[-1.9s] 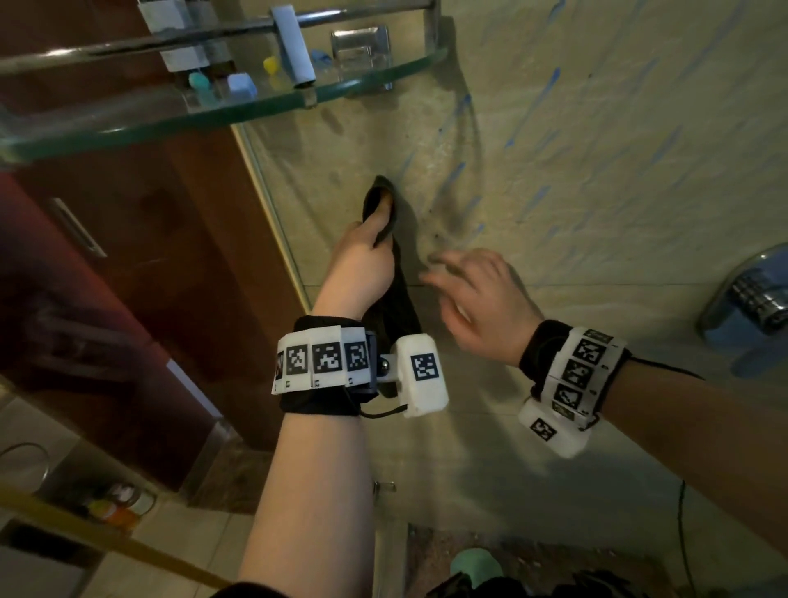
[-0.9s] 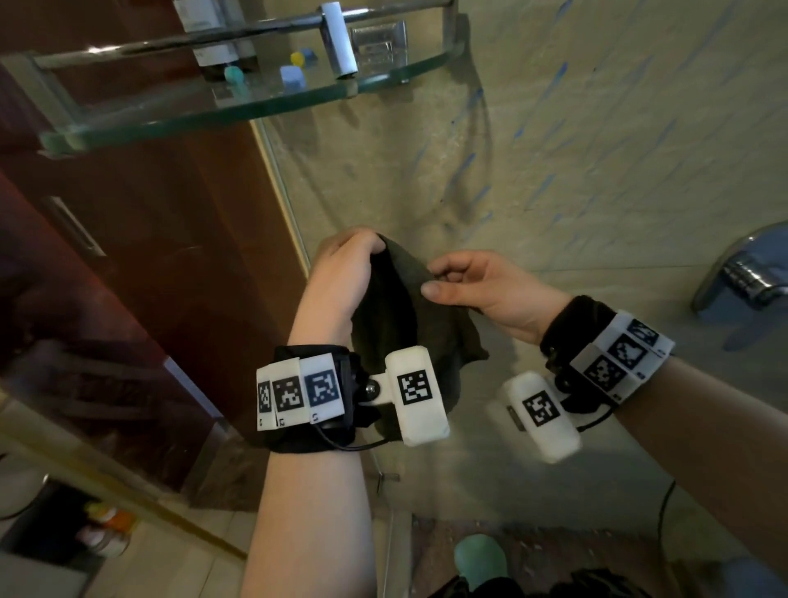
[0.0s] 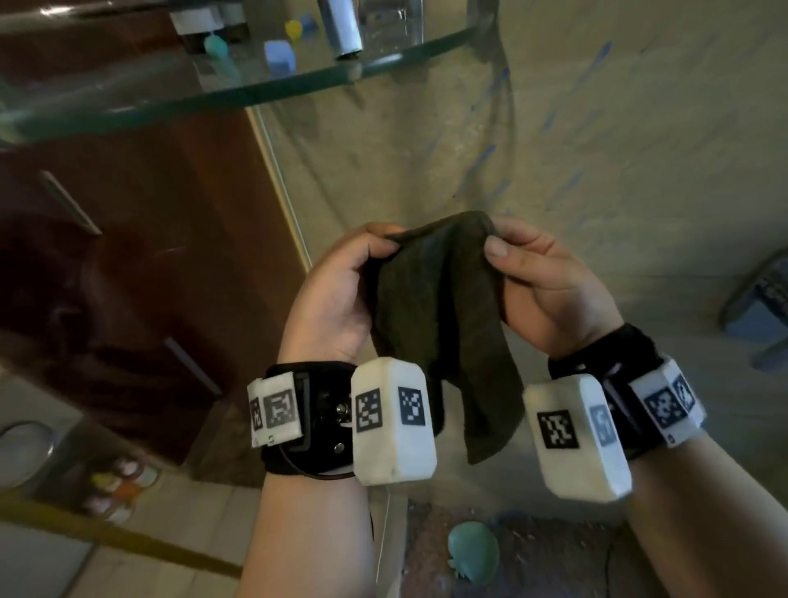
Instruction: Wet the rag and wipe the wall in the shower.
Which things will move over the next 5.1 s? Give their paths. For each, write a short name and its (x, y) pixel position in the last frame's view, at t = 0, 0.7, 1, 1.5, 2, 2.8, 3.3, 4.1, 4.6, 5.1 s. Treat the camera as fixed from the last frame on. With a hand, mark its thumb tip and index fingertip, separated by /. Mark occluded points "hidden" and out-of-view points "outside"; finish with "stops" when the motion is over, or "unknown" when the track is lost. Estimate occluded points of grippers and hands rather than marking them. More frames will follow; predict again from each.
dark green rag: (446, 314) (501, 319) (495, 320) (478, 291) (493, 299) (481, 313) (462, 307) (469, 300) (471, 301) (483, 298)
left hand: (393, 246)/(400, 236) (401, 216)/(391, 203) (362, 204)/(348, 169) (421, 237)/(340, 149) (423, 240)/(338, 147) (426, 240)/(338, 149) (429, 239)/(337, 150) (429, 240)/(336, 149) (439, 241)/(337, 149) (445, 239)/(337, 153)
right hand: (490, 246)/(461, 227) (539, 206)/(517, 205) (479, 262)/(533, 174) (469, 285)/(460, 229) (486, 295)/(496, 238) (476, 309)/(479, 254) (452, 304)/(441, 242) (464, 297)/(450, 235) (464, 301)/(452, 236) (477, 296)/(468, 231)

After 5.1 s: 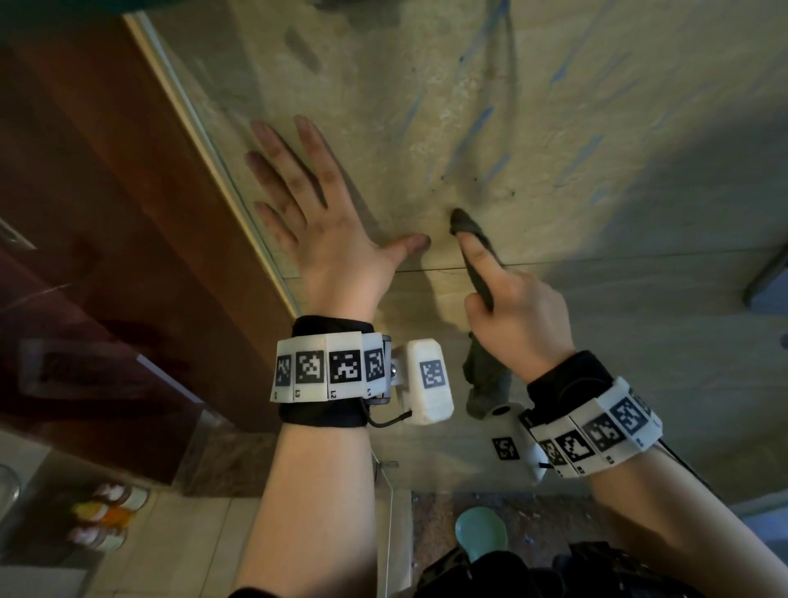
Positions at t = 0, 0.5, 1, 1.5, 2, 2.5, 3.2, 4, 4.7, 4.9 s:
dark green rag: (484, 296) (487, 294) (498, 283) (530, 238) (511, 255) (481, 291) (481, 286) (492, 236) (491, 224) (458, 261)
right hand: (476, 294)/(460, 218) (480, 293)/(469, 211) (483, 280)/(484, 197) (520, 242)/(520, 156) (504, 259)/(497, 180) (475, 290)/(453, 213) (472, 283)/(456, 207) (484, 244)/(468, 159) (483, 230)/(472, 131) (446, 266)/(421, 180)

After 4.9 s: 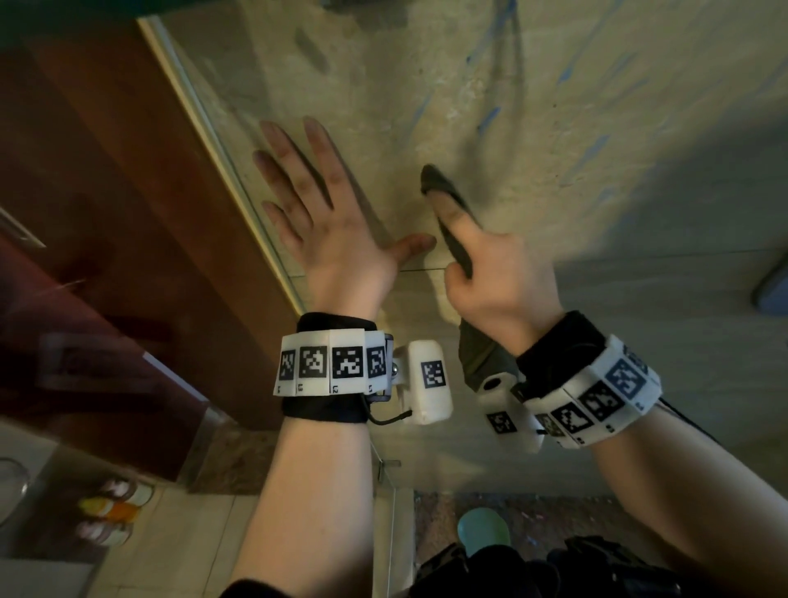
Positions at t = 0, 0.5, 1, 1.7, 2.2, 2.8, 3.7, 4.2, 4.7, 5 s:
dark green rag: (463, 260) (459, 249) (510, 209) (498, 221) (524, 208) (504, 218) (457, 204) (475, 168) (480, 195) (470, 224)
right hand: (451, 265)/(426, 180) (446, 254)/(426, 160) (500, 217)/(501, 115) (484, 229)/(499, 125) (513, 211)/(543, 97) (491, 229)/(503, 129) (447, 210)/(403, 104) (466, 178)/(429, 56) (467, 203)/(432, 102) (458, 231)/(420, 138)

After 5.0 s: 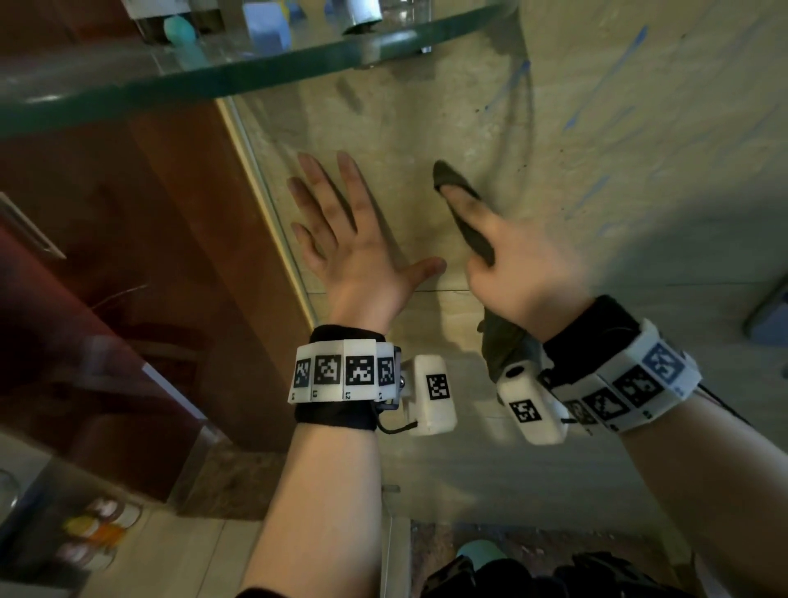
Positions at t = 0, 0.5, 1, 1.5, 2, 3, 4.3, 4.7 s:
dark green rag: (483, 249) (508, 221) (511, 199) (524, 194) (535, 177) (517, 181) (557, 308) (546, 319)
left hand: (451, 254)/(332, 157) (423, 151)/(307, 86) (422, 159)/(301, 86) (426, 157)/(299, 85) (427, 158)/(303, 87) (425, 165)/(303, 85) (501, 220)/(375, 155) (530, 227)/(394, 166)
right hand: (471, 255)/(440, 171) (485, 225)/(463, 125) (500, 209)/(490, 96) (512, 204)/(512, 93) (519, 184)/(568, 55) (499, 186)/(522, 56) (554, 311)/(566, 233) (540, 323)/(552, 252)

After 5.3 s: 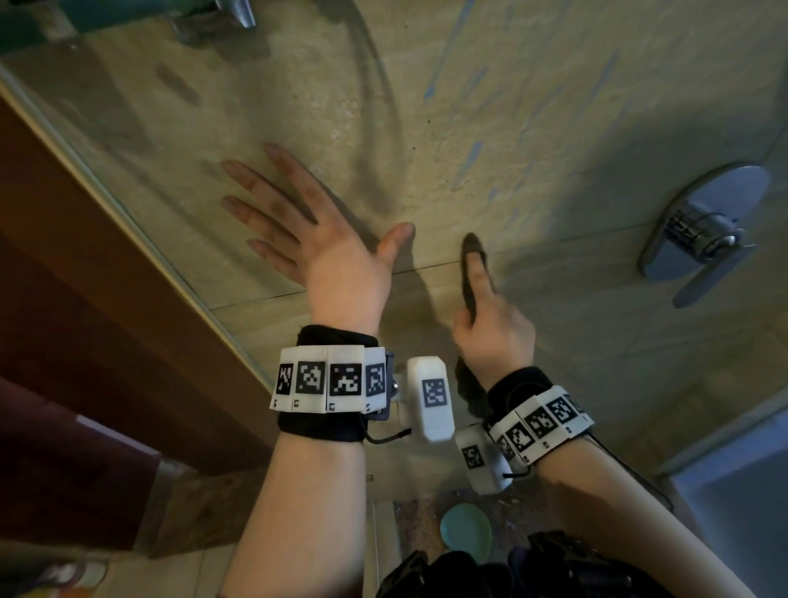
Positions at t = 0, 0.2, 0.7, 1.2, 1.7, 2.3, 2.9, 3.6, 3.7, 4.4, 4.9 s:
dark green rag: (469, 303) (467, 308) (463, 317) (485, 308) (522, 288) (516, 294) (524, 291) (492, 295) (514, 281) (520, 269) (515, 275)
left hand: (420, 219)/(271, 163) (418, 219)/(272, 162) (409, 223)/(273, 163) (417, 221)/(274, 164) (426, 217)/(278, 169) (426, 218)/(277, 167) (424, 219)/(280, 169) stops
right hand: (463, 310)/(475, 239) (456, 311)/(490, 243) (459, 315)/(457, 261) (472, 308)/(504, 244) (509, 294)/(552, 220) (506, 297)/(544, 229) (512, 297)/(562, 225) (485, 295)/(493, 226) (504, 284)/(530, 210) (508, 272)/(547, 191) (503, 279)/(538, 200)

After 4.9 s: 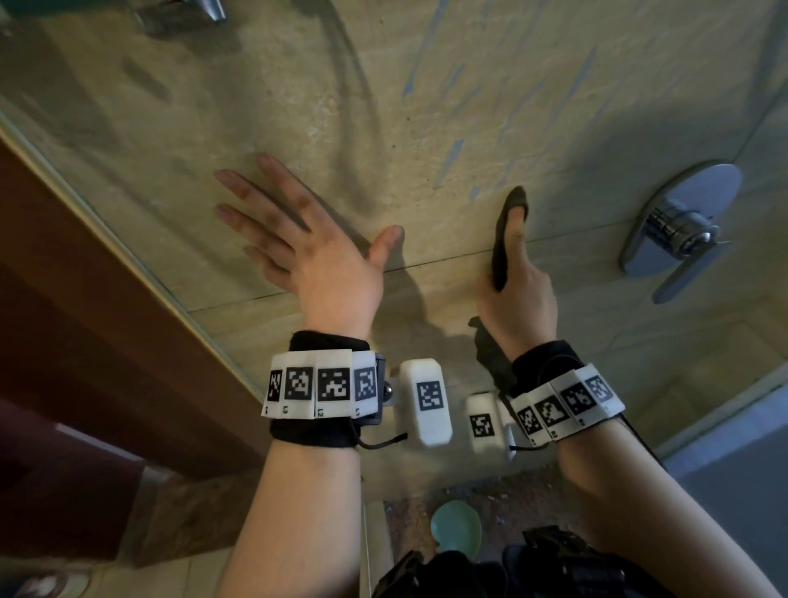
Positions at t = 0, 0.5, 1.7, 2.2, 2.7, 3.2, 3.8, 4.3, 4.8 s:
dark green rag: (499, 274) (465, 298) (454, 286) (479, 279) (490, 264) (492, 252) (486, 245) (445, 283) (452, 274)
right hand: (487, 278)/(521, 198) (452, 302)/(479, 223) (446, 289)/(468, 208) (468, 284)/(503, 204) (481, 270)/(515, 188) (483, 256)/(509, 169) (479, 250)/(506, 161) (437, 287)/(454, 201) (447, 280)/(449, 194)

